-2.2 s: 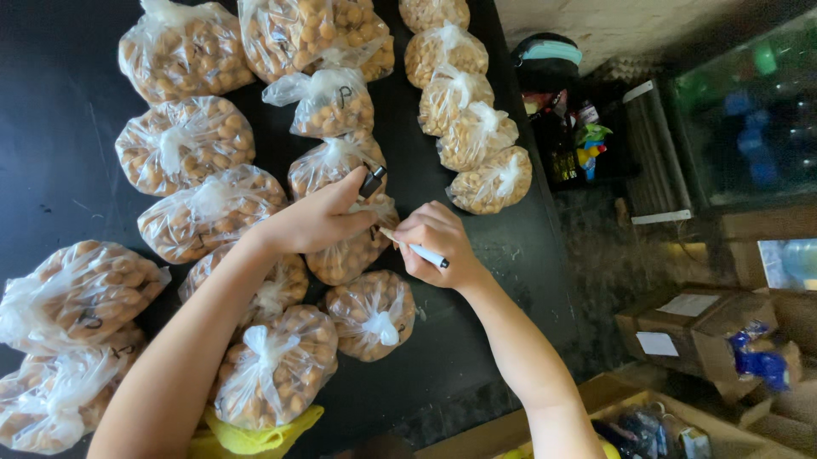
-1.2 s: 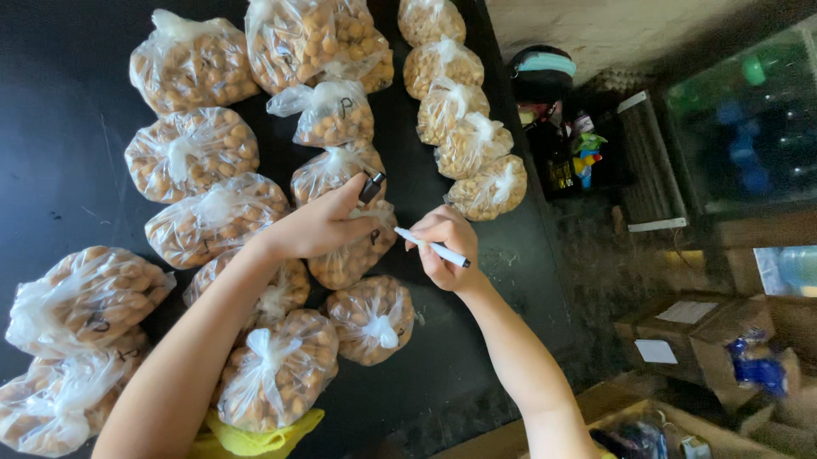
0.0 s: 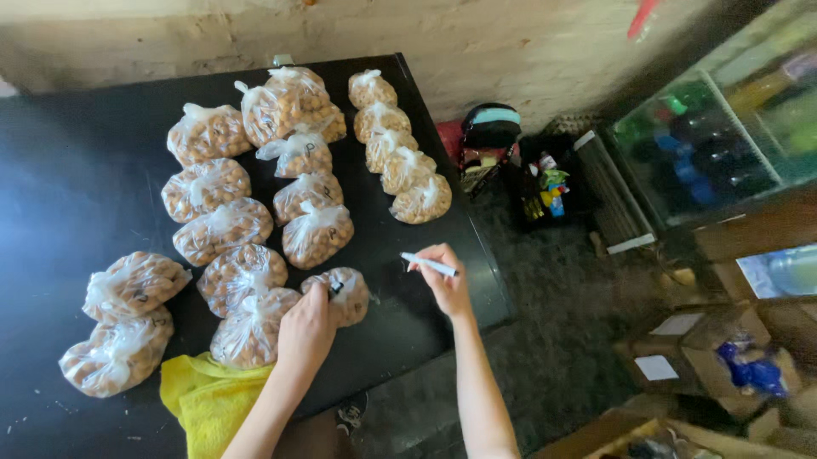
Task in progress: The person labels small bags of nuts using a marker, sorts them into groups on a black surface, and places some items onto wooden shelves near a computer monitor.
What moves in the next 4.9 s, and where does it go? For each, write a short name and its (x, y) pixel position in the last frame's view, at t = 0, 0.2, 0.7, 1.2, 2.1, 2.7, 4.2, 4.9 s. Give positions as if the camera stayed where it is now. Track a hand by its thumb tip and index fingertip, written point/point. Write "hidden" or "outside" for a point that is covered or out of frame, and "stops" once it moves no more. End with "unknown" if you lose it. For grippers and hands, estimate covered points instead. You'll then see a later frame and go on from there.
white marker: (429, 264) (433, 310) (415, 322) (393, 323) (379, 327) (381, 326) (391, 328) (344, 361)
black marker cap: (334, 288) (333, 280) (341, 282) (338, 287) (335, 288) (338, 288) hidden (127, 174)
yellow cloth: (211, 403) (211, 403) (211, 403) (211, 403) (211, 403) (211, 403) (127, 411) outside
small knotted bag of nuts: (341, 296) (356, 296) (361, 298) (360, 296) (356, 297) (358, 297) (367, 275) (367, 275)
left hand: (330, 307)/(326, 293) (342, 289)/(335, 280) (362, 302)/(342, 282) (360, 297)/(339, 285) (352, 295)/(339, 293) (356, 297)/(341, 291) outside (142, 193)/(124, 182)
right hand: (422, 262)/(418, 260) (427, 303)/(420, 306) (407, 318)/(402, 317) (382, 319)/(377, 318) (369, 322)/(365, 320) (371, 319)/(366, 317) (385, 322)/(382, 315) (335, 361)/(339, 344)

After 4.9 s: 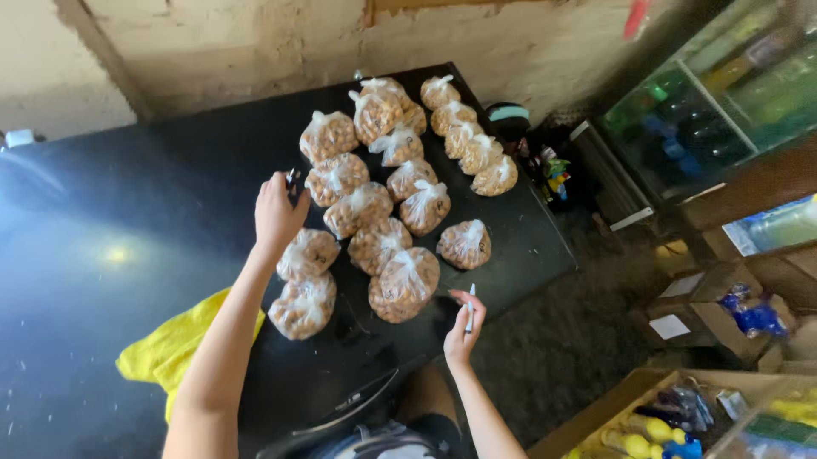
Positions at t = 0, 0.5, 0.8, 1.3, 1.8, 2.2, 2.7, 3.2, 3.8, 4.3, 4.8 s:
white marker: (471, 310) (469, 312) (470, 309) (442, 368) (377, 362) (375, 365) (375, 367) (390, 365) (382, 363) (379, 366) (378, 373)
black marker cap: (294, 180) (315, 108) (308, 119) (320, 326) (316, 345) (319, 347) (323, 350) (319, 350) (337, 360) (314, 359) (302, 354)
knotted clear bag of nuts: (328, 136) (332, 135) (327, 134) (359, 330) (353, 348) (353, 353) (354, 355) (348, 355) (352, 359) (348, 359) (347, 363)
left hand: (304, 193)/(290, 186) (331, 127)/(313, 125) (331, 134)/(307, 138) (345, 324)/(335, 334) (338, 341)/(327, 351) (337, 342)/(326, 356) (339, 348)/(329, 360) (345, 360)/(326, 348) (342, 365)/(341, 361) (339, 366)/(327, 365) (332, 365)/(316, 359)
right hand: (466, 310)/(463, 298) (466, 312)/(460, 303) (464, 307)/(461, 298) (428, 359)/(429, 354) (363, 356)/(367, 360) (358, 356)/(364, 363) (360, 358)/(366, 365) (384, 364)/(384, 361) (369, 361)/(372, 356) (366, 361)/(369, 362) (363, 370)/(366, 370)

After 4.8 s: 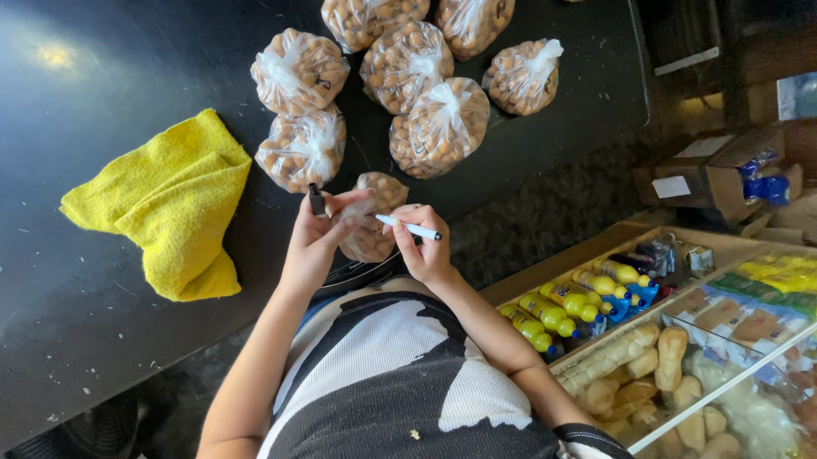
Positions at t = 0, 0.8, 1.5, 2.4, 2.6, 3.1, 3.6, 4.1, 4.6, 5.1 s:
white marker: (408, 227) (406, 228) (401, 237) (401, 225) (400, 222) (407, 234) (434, 220) (454, 207) stops
black marker cap: (315, 200) (314, 199) (312, 200) (311, 200) (311, 199) (311, 200) (312, 199) outside outside outside
knotted clear bag of nuts: (374, 215) (373, 215) (372, 215) (371, 215) (371, 214) (371, 216) (373, 214) (326, 18) outside outside
left hand: (355, 216)/(334, 208) (351, 215)/(326, 210) (352, 214)/(327, 212) (352, 212)/(327, 210) (351, 212)/(327, 210) (351, 214)/(326, 212) (353, 211)/(327, 208) (300, 2)/outside outside outside
right hand: (391, 222)/(393, 222) (389, 223)/(391, 222) (386, 230)/(393, 235) (388, 217)/(394, 223) (387, 214)/(391, 220) (392, 227)/(399, 234) (426, 214)/(423, 215) (453, 200)/(452, 196) (447, 201)/(443, 198) (445, 201)/(440, 197)

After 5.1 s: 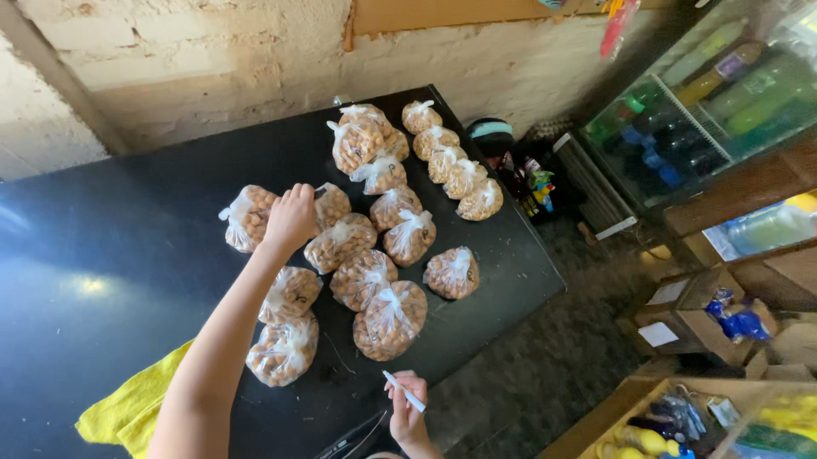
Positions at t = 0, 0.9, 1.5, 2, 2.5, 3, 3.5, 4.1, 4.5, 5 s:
white marker: (405, 391) (375, 397) (378, 389) (373, 396) (397, 407) (380, 419) (379, 418) (378, 419) (382, 421) (388, 425)
black marker cap: (318, 193) (301, 388) (309, 390) (312, 378) (314, 390) (320, 397) stops
knotted clear bag of nuts: (327, 208) (339, 381) (340, 382) (339, 399) (346, 415) (347, 417) stops
left hand: (308, 205)/(308, 203) (324, 388)/(314, 390) (326, 389)/(315, 385) (350, 399)/(316, 380) (338, 401)/(322, 394) (341, 407)/(327, 400) (338, 406)/(325, 404) (340, 409)/(328, 403) stops
right hand: (399, 389)/(395, 386) (358, 395)/(363, 384) (356, 380)/(363, 383) (357, 382)/(358, 393) (383, 407)/(376, 407) (362, 420)/(366, 419) (360, 417)/(364, 415) (359, 415)/(365, 418) (362, 420)/(368, 422) (368, 421)/(376, 425)

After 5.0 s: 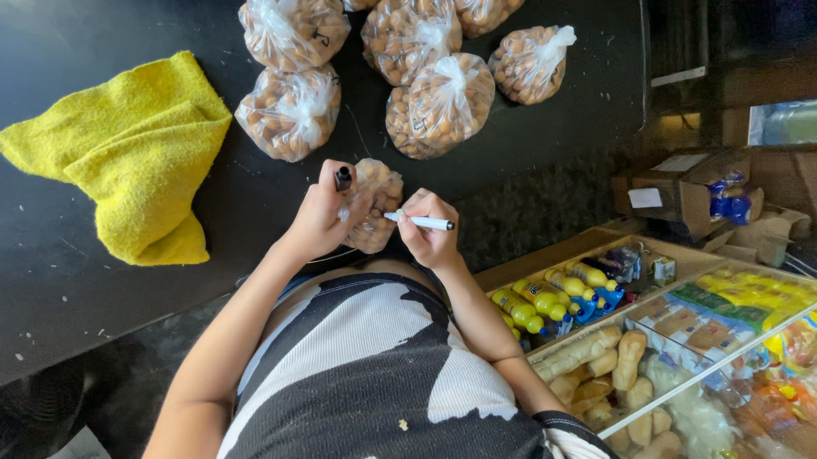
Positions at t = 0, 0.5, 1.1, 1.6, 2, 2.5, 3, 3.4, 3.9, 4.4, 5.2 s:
white marker: (420, 221) (451, 209) (452, 176) (455, 170) (449, 172) (460, 223) (407, 202) (401, 202) (396, 203) (395, 204) (411, 210)
black marker cap: (342, 179) (341, 182) outside outside outside (328, 119) (315, 164) (325, 171) stops
knotted clear bag of nuts: (371, 205) (371, 204) outside outside stops
knotted clear bag of nuts: outside outside outside outside outside (398, 142) (370, 161) stops
left hand: (367, 196)/(352, 182) (366, 197)/(350, 183) outside outside outside (352, 126)/(334, 139) (343, 160)/(326, 179) (348, 161)/(335, 179) stops
right hand: (397, 212)/(405, 218) (439, 198)/(444, 204) (443, 167)/(445, 172) (443, 161)/(443, 162) (435, 164)/(436, 165) (441, 214)/(443, 214) (393, 199)/(388, 197) (388, 193)/(386, 194) (386, 192)/(383, 194) (384, 194)/(382, 198) (399, 198)/(399, 204)

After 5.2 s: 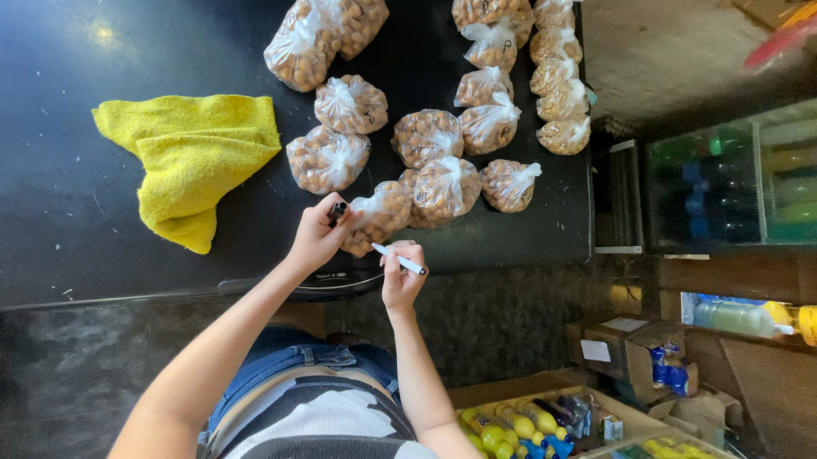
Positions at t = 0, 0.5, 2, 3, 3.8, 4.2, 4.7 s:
white marker: (400, 259) (427, 274) (456, 341) (297, 158) (288, 178) stops
black marker cap: (336, 213) (341, 214) hidden hidden hidden (300, 215) (300, 215)
knotted clear bag of nuts: (377, 217) (372, 205) (368, 203) (368, 203) (365, 214) (490, 307) (431, 304)
left hand: (357, 212)/(341, 223) (369, 216)/(350, 210) (408, 337)/(414, 315) (279, 186)/(269, 187) (322, 207)/(321, 186) (398, 261)/(400, 254) (403, 219)/(429, 188)
right hand: (392, 249)/(389, 255) (424, 269)/(419, 264) (470, 334)/(442, 340) (378, 266)/(387, 244) (391, 217)/(393, 207) (525, 320)/(515, 323) (460, 313)/(450, 314)

